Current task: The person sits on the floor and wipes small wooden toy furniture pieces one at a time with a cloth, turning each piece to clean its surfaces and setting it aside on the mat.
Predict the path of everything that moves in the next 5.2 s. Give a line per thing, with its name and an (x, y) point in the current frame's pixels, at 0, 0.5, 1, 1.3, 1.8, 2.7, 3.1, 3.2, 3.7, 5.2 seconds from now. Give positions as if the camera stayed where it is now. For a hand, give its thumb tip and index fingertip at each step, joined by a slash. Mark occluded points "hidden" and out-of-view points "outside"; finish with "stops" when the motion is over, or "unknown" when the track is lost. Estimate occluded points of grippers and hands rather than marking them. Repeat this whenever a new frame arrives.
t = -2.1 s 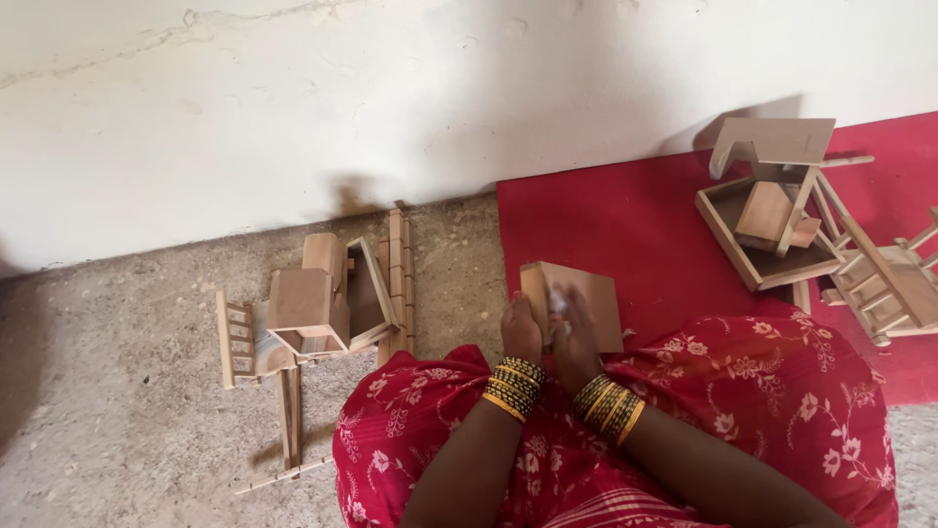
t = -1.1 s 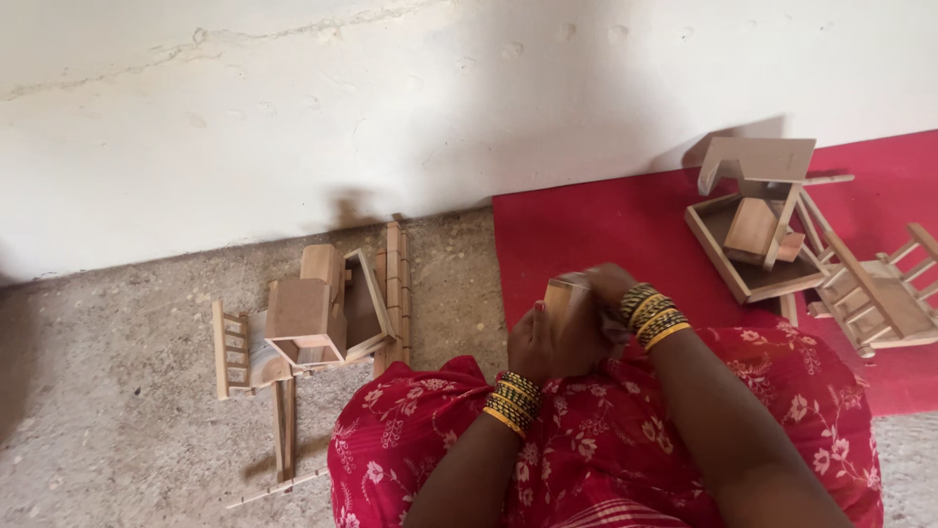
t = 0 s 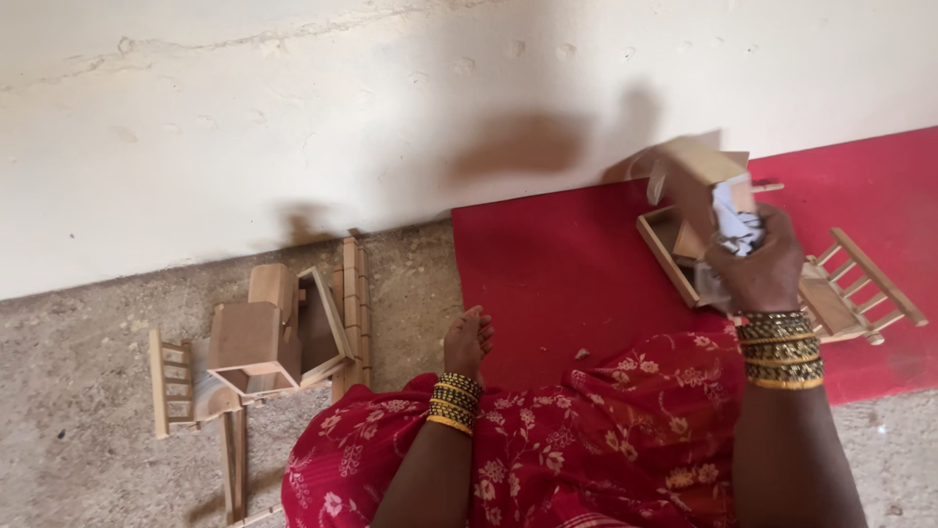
white wiping cloth: (734, 223) (732, 210) (743, 224) (712, 226) (691, 238) (533, 309) (532, 293) (542, 290) (555, 286) (629, 287)
small wooden box: (703, 183) (758, 190) (751, 201) stops
wooden toy truck cab: (256, 334) (256, 334) (256, 334) (247, 334) (260, 323) (535, 311) (537, 322) (536, 326) (527, 321) (531, 317)
left hand: (474, 308)/(481, 304) (494, 317)/(500, 316) (381, 284)/(336, 288) (273, 311)/(215, 340) (235, 328)/(235, 340) (475, 307)/(524, 305) (508, 314)/(532, 310) (523, 318)/(531, 303) (506, 311)/(511, 305) (504, 322)/(507, 301)
right hand: (707, 244)/(744, 213) (732, 217)/(763, 189) (735, 240)/(778, 211) (718, 241)/(739, 208) (697, 242)/(708, 215) (533, 317)/(530, 293) (535, 287)/(532, 265) (545, 271)/(541, 258) (548, 285)/(552, 280) (624, 286)/(637, 266)

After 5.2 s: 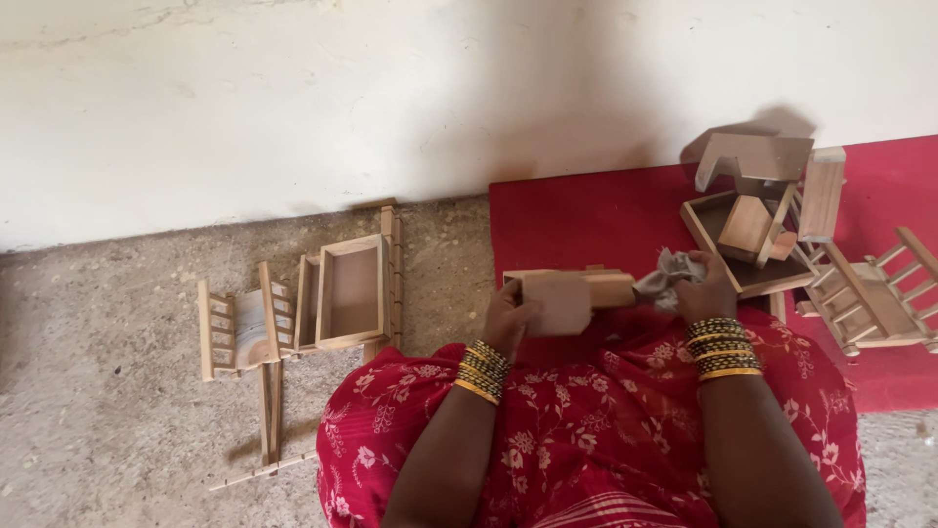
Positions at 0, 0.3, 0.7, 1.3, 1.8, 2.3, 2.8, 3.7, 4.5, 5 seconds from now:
white wiping cloth: (670, 276) (623, 284) (626, 320) (592, 249) (604, 265) (628, 302) (581, 323) (607, 293) (602, 314) (709, 260)
wooden toy truck cab: (566, 298) (555, 296) (565, 297) (564, 299) (568, 295) (567, 297) (550, 301) (542, 298) (591, 277) (680, 236)
left hand: (538, 302)/(542, 281) (524, 326)/(539, 299) (522, 327)/(542, 302) (535, 331)/(543, 322) (537, 330)/(548, 316) (525, 326)/(536, 300) (508, 314)/(510, 295) (514, 302)/(511, 291) (553, 299)/(567, 305) (558, 314)/(565, 312)
right hand: (665, 275)/(680, 255) (592, 282)/(587, 277) (617, 317)/(621, 306) (575, 241)/(561, 235) (606, 263)/(600, 270) (609, 309)/(607, 302) (587, 344)/(582, 342) (609, 294)/(616, 275) (591, 291)/(595, 286) (679, 247)/(680, 237)

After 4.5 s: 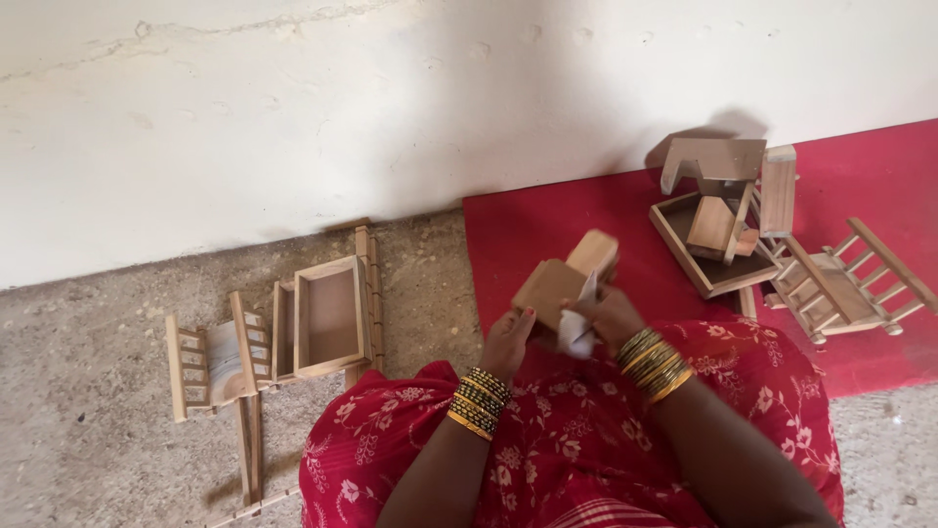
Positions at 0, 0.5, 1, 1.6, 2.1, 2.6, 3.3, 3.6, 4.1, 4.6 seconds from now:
white wiping cloth: (579, 320) (677, 260) (682, 225) (565, 314) (521, 284) (531, 326) (544, 357) (555, 348) (551, 334) (577, 325)
wooden toy truck cab: (566, 285) (647, 239) (648, 226) stops
left hand: (530, 309)/(544, 313) (536, 323)/(543, 321) (529, 329)/(534, 326) (528, 309)/(537, 305) (443, 289)/(460, 282) (503, 286)/(534, 273) (539, 312)/(548, 327) (543, 318)/(542, 320) (521, 311)/(528, 319) (369, 312)/(360, 321)
right hand: (566, 298)/(570, 293) (647, 249)/(647, 240) (669, 219)/(681, 199) (583, 287)/(568, 288) (615, 284)/(597, 293) (556, 334)/(560, 296) (563, 337)/(562, 289) (565, 304)/(561, 319) (549, 329)/(541, 305) (584, 309)/(574, 298)

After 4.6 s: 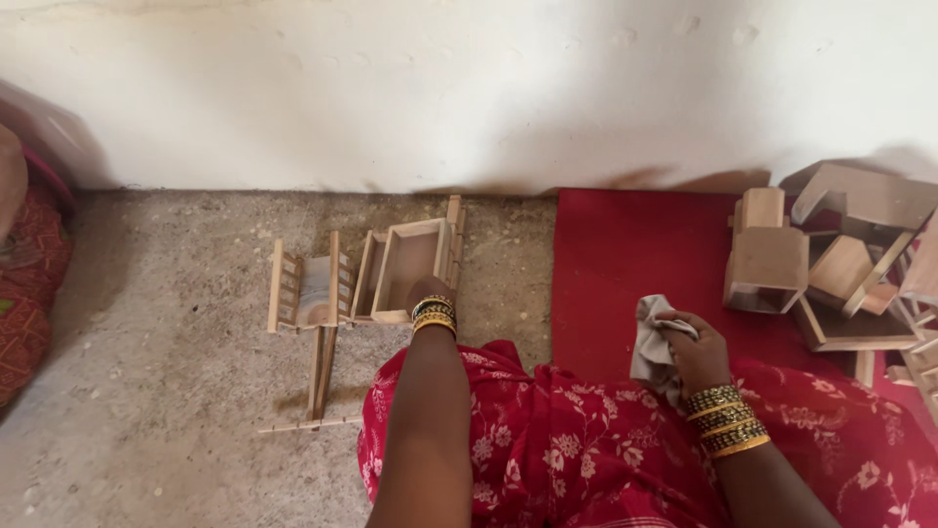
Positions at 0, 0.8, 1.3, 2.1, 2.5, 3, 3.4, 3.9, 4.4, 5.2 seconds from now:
white wiping cloth: (655, 343) (688, 267) (703, 259) (658, 330) (705, 288) (725, 318) (719, 307) (615, 335) (650, 338) (687, 374)
rectangular wooden tray: (410, 270) (637, 330) (646, 318) (665, 305) (652, 341) (656, 346) (635, 345) (656, 358) (663, 361) (662, 366)
left hand: (448, 280)/(438, 286) (581, 309)/(605, 325) (591, 298)/(615, 307) (596, 301)/(626, 325) (614, 327)/(610, 361) (572, 311)/(573, 322) (573, 327)/(569, 288) (592, 327)/(592, 294) (601, 334)/(600, 297) (604, 336)/(604, 300)
right hand: (668, 328)/(659, 315) (639, 292)/(650, 259) (662, 305)/(670, 283) (650, 337)/(674, 311) (688, 304)/(684, 276) (730, 310)/(714, 294) (725, 304)/(738, 292) (621, 347)/(623, 326) (653, 348)/(661, 336) (690, 366)/(695, 358)

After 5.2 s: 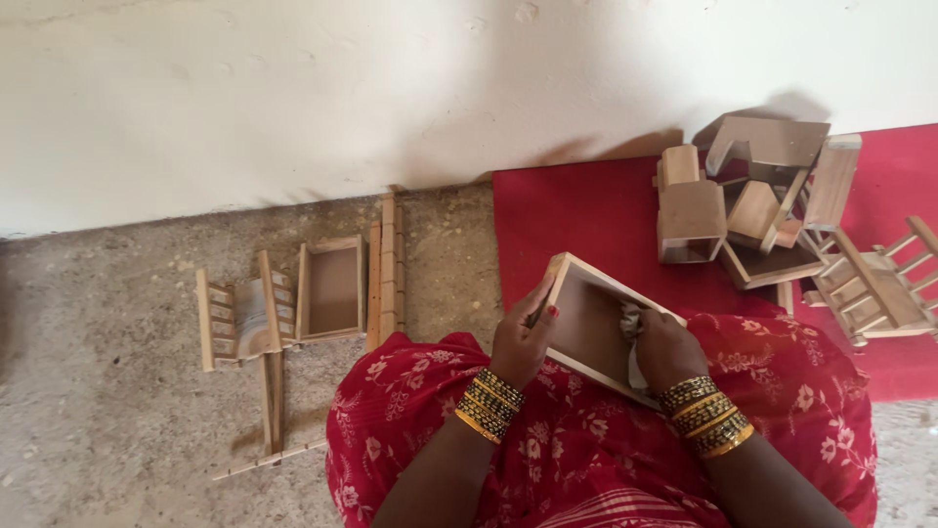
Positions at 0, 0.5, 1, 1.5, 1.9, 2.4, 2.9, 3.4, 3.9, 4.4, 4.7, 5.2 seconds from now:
white wiping cloth: (633, 331) (606, 313) (627, 323) (637, 374) (643, 349) (751, 224) (755, 193) (711, 207) (621, 254) (624, 261) (586, 259) (583, 288)
rectangular wooden tray: (608, 329) (606, 325) (612, 324) (600, 331) (602, 296) (777, 141) (743, 161) (741, 173) stops
notched wooden stick: (388, 265) (388, 265) (388, 265) (388, 265) (388, 265) (388, 265) (388, 265) (388, 265) (388, 265) (396, 253) (493, 247) (579, 300)
left hand: (552, 309)/(547, 274) (552, 309)/(547, 276) (550, 306)/(547, 272) (535, 304)/(533, 284) (502, 287)/(512, 273) (536, 303)/(540, 295) (535, 359)/(523, 356) (553, 356)/(535, 359) (485, 287)/(472, 302) (414, 284)/(404, 303) (500, 294)/(494, 292) (529, 347)/(523, 347)
right hand: (635, 323)/(638, 314) (601, 310)/(608, 304) (558, 348)/(546, 337) (646, 398)/(635, 376) (640, 369)/(643, 359) (743, 203)/(764, 208) (740, 200)/(753, 189) (707, 213)/(715, 204) (618, 261)/(624, 248) (620, 269)/(623, 253) (592, 281)/(582, 265) (589, 289)/(592, 286)

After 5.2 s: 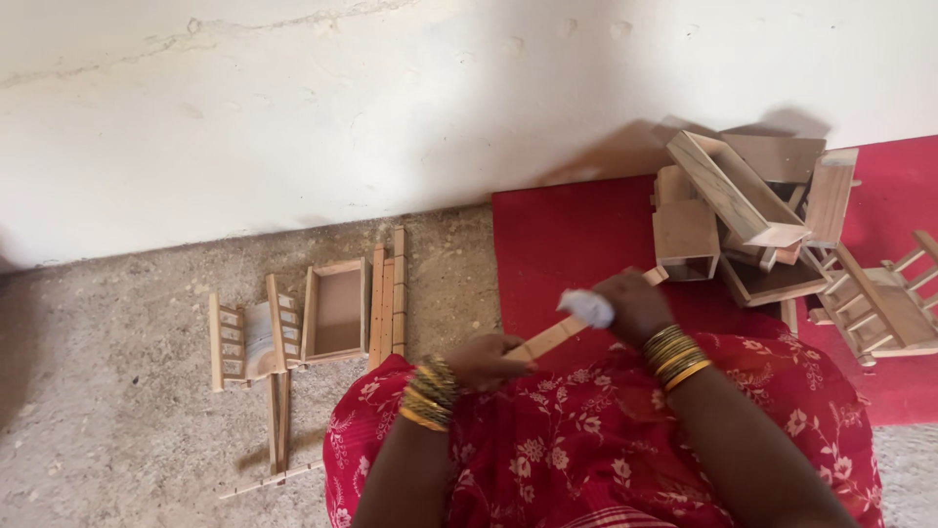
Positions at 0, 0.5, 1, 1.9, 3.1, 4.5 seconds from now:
white wiping cloth: (586, 307) (583, 310) (796, 244) (639, 284) (630, 285) (570, 325)
notched wooden stick: (577, 320) (568, 321) (796, 118) (618, 257) stops
notched wooden stick: (399, 292) (399, 292) (399, 292) (399, 292) (416, 276) (581, 323)
left hand: (530, 367)/(526, 367) (504, 362)/(501, 348) (480, 329)/(461, 300) (410, 314)/(380, 315) (434, 305)/(426, 314) (505, 321)/(515, 309)
right hand: (592, 307)/(595, 305) (592, 318)/(595, 310) (750, 252)/(798, 245) (641, 303)/(659, 289) (625, 296)/(631, 273) (574, 339)/(570, 325)

